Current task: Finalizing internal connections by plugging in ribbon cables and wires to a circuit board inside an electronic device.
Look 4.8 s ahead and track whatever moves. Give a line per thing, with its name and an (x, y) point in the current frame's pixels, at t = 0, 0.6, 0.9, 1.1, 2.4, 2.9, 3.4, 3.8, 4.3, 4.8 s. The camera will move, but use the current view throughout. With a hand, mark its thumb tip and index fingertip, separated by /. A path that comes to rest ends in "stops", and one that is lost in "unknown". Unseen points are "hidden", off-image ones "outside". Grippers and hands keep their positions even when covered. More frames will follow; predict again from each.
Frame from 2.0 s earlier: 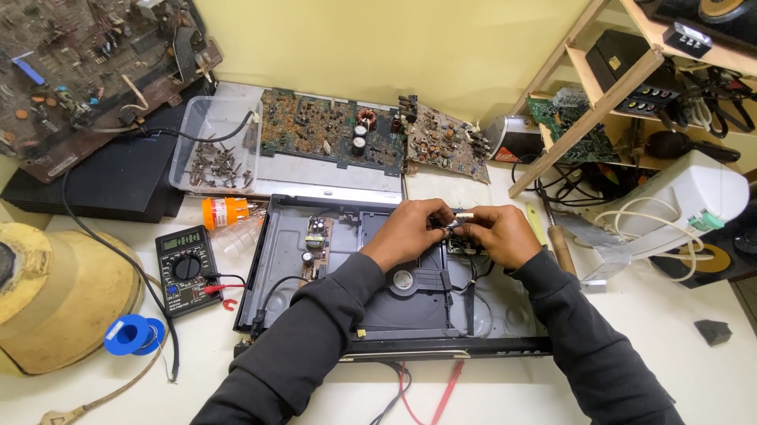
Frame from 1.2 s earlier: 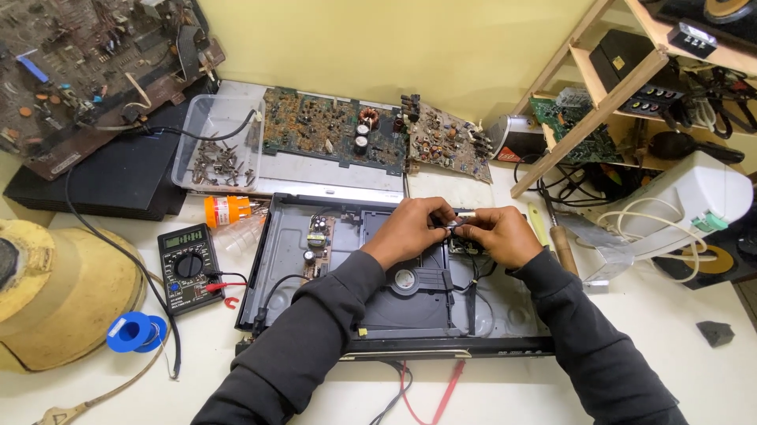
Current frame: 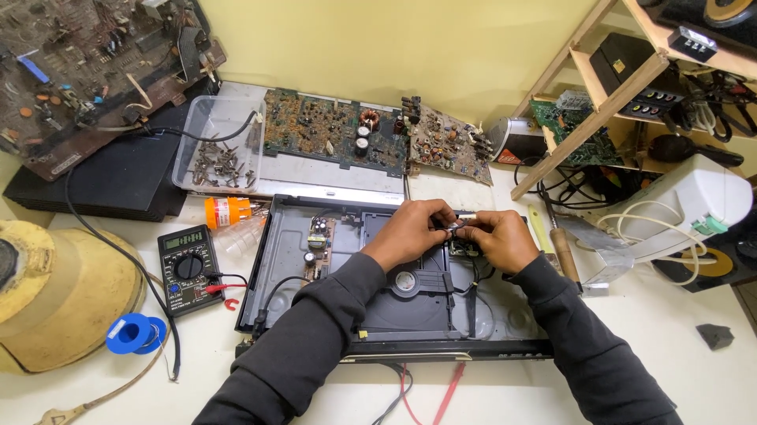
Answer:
left hand: (449, 236)/(452, 223) (448, 235)/(451, 222) (449, 235)/(451, 223) (448, 236)/(451, 223) (447, 235)/(452, 221) (443, 228)/(452, 216) (443, 230)/(449, 223) (442, 238)/(450, 232) (439, 241)/(448, 237) (456, 249)/(447, 229)
right hand: (462, 230)/(462, 229) (460, 231)/(461, 228) (459, 236)/(462, 231) (458, 236)/(463, 233) (466, 233)/(461, 220) (459, 231)/(459, 216) (463, 232)/(462, 220) (467, 230)/(465, 219) (468, 241)/(458, 231) (469, 225)/(455, 209)

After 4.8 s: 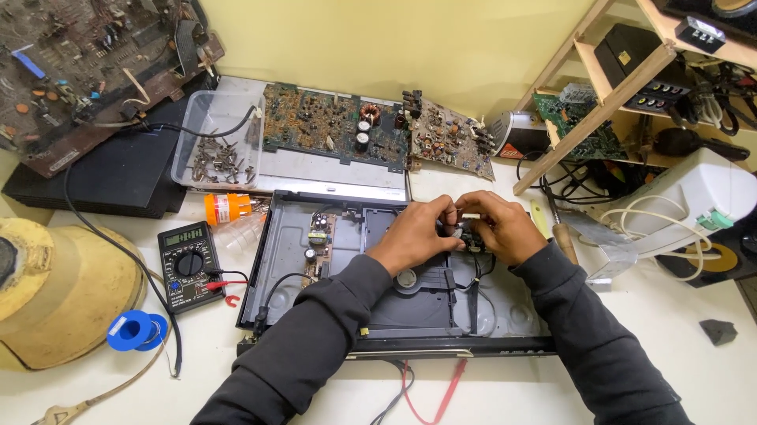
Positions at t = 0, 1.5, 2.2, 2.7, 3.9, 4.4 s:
left hand: (458, 246)/(450, 225) (456, 223)/(454, 217) (452, 223)/(457, 211) (455, 233)/(459, 217) stops
right hand: (471, 221)/(457, 205) (468, 228)/(463, 203) (470, 233)/(465, 201) (474, 233)/(467, 199) (467, 231)/(464, 204) (460, 234)/(458, 208)

